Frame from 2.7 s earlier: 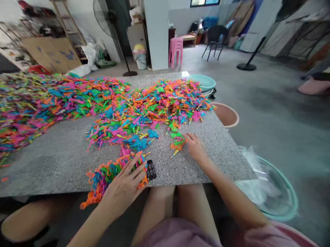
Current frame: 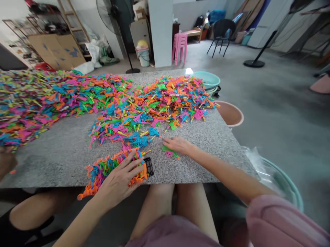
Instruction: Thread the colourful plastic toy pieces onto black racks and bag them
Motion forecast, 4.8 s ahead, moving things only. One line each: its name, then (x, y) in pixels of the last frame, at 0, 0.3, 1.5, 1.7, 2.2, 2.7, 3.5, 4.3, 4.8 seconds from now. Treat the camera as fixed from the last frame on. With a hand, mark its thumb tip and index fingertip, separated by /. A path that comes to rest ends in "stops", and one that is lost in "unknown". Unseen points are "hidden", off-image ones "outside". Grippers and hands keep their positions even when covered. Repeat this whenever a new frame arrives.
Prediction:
green and pink toy pieces: (170, 151) (170, 135) (147, 153) (140, 154) hidden hidden hidden hidden hidden
blue toy pieces: (153, 132) (153, 132) (153, 132) (153, 132) (163, 140) (166, 150) (160, 170) (152, 172) (153, 179)
right hand: (170, 145)/(167, 147) (170, 143)/(167, 143) (149, 160)/(144, 158) (145, 159)/(140, 156) (167, 151)/(164, 151) (167, 146)/(165, 147) (151, 174)/(151, 170) (155, 173)/(148, 172) (154, 174)/(150, 176)

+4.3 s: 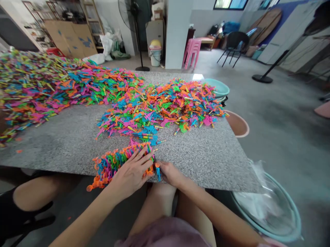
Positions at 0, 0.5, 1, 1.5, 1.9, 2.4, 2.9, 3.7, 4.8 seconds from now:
black rack filled with toys: (124, 165) (126, 168) (130, 166) (128, 163) (128, 163) (125, 160) (124, 163) (122, 164) (189, 151)
blue toy pieces: (158, 172) (159, 178) (162, 180) (173, 162) (157, 163) hidden hidden hidden hidden
blue and pink toy pieces: hidden hidden hidden hidden hidden (155, 139) (161, 143) (159, 153) hidden
left hand: (152, 173)/(156, 163) (153, 176)/(156, 167) (154, 180)/(158, 170) (154, 175)/(159, 163) (156, 185)/(160, 155) (156, 173)/(158, 162) (150, 175)/(154, 165) (150, 175)/(154, 165) (188, 181)/(207, 177)
right hand: (161, 173)/(154, 171) (160, 174)/(156, 175) (160, 175)/(158, 176) (163, 173)/(164, 170) (162, 174)/(159, 168) (160, 171)/(156, 167) (170, 145)/(165, 144) (153, 159)/(149, 154) (244, 202)/(240, 195)

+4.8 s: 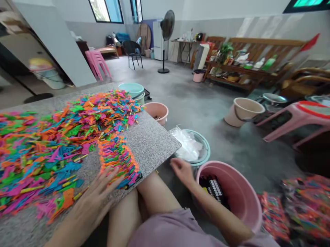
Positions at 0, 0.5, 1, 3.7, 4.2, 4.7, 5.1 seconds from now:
black rack filled with toys: (118, 161) (117, 163) (117, 163) hidden (133, 212) (139, 210) (132, 218)
clear plastic bag: (186, 144) (183, 141) (183, 144) hidden (130, 177) (126, 175) (109, 195)
right hand: (174, 163)/(172, 159) (184, 154)/(180, 150) (190, 152)/(190, 152) unknown

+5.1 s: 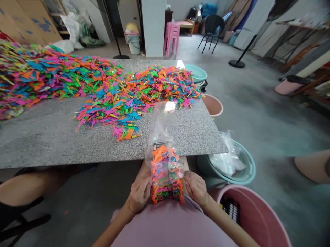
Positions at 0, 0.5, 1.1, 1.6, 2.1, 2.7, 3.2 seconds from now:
black rack filled with toys: (167, 174) (167, 174) (168, 173) (167, 173) (166, 174) (170, 186) (182, 184)
clear plastic bag: (165, 148) (164, 148) (166, 149) (169, 151) (165, 162) (169, 172) (180, 173)
left hand: (148, 181)/(153, 178) (150, 181)/(152, 180) (151, 183)/(154, 183) (150, 182)/(153, 184) (147, 200)/(153, 198) (152, 207)/(153, 209) (154, 155)/(148, 165)
right hand: (186, 180)/(180, 177) (185, 173)/(182, 172) (185, 177)/(181, 176) (184, 192)/(179, 191) (188, 198)/(181, 197) (189, 210)/(186, 208) (199, 151)/(208, 159)

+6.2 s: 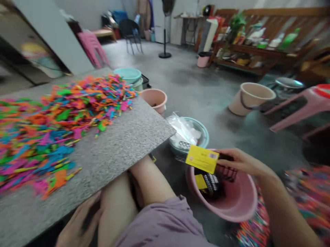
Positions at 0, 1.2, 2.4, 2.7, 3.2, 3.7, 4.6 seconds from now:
black rack with label card: (212, 163) (116, 161) (111, 157) (107, 159) (101, 162) (102, 169) (102, 170)
green and orange toy pieces: (58, 180) (58, 180) (97, 172) (88, 176) (81, 184) (74, 192) (68, 197)
pink toy pieces: (40, 187) (40, 187) (40, 187) (40, 187) (41, 191) (89, 155) (66, 186)
left hand: (101, 209)/(101, 191) (106, 165)/(104, 162) (132, 172)/(127, 164) (128, 182)/(121, 171) (93, 185)/(94, 184) (87, 193)/(87, 191) (83, 198)/(86, 194)
right hand: (212, 162)/(204, 158) (123, 147)/(126, 149) (101, 179)/(101, 178) (101, 179)/(94, 171) (59, 186)/(61, 180) (91, 166)/(88, 164) (82, 179)/(71, 182)

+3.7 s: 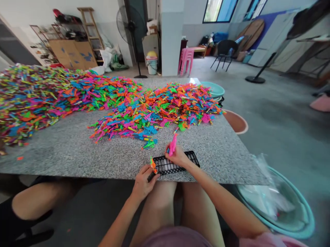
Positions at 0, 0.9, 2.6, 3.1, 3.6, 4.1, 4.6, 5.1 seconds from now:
black rack with label card: (175, 163) (175, 164) (174, 166) (174, 166) (174, 166) (182, 159) (181, 157) (179, 161)
green and orange toy pieces: (153, 166) (151, 168) (149, 168) (149, 168) (149, 168) (163, 165) (161, 164) (159, 165)
pink toy pieces: (173, 145) (152, 158) (150, 159) (150, 159) (150, 159) (162, 155) stops
blue and pink toy pieces: hidden hidden hidden hidden hidden (199, 144) (212, 144) (189, 158)
right hand: (166, 153)/(165, 150) (156, 158)/(149, 155) (179, 139)/(179, 136) (173, 139)/(167, 137) (168, 132)/(162, 126) (201, 147)/(201, 144) (206, 146)/(210, 145) (183, 165)/(185, 165)

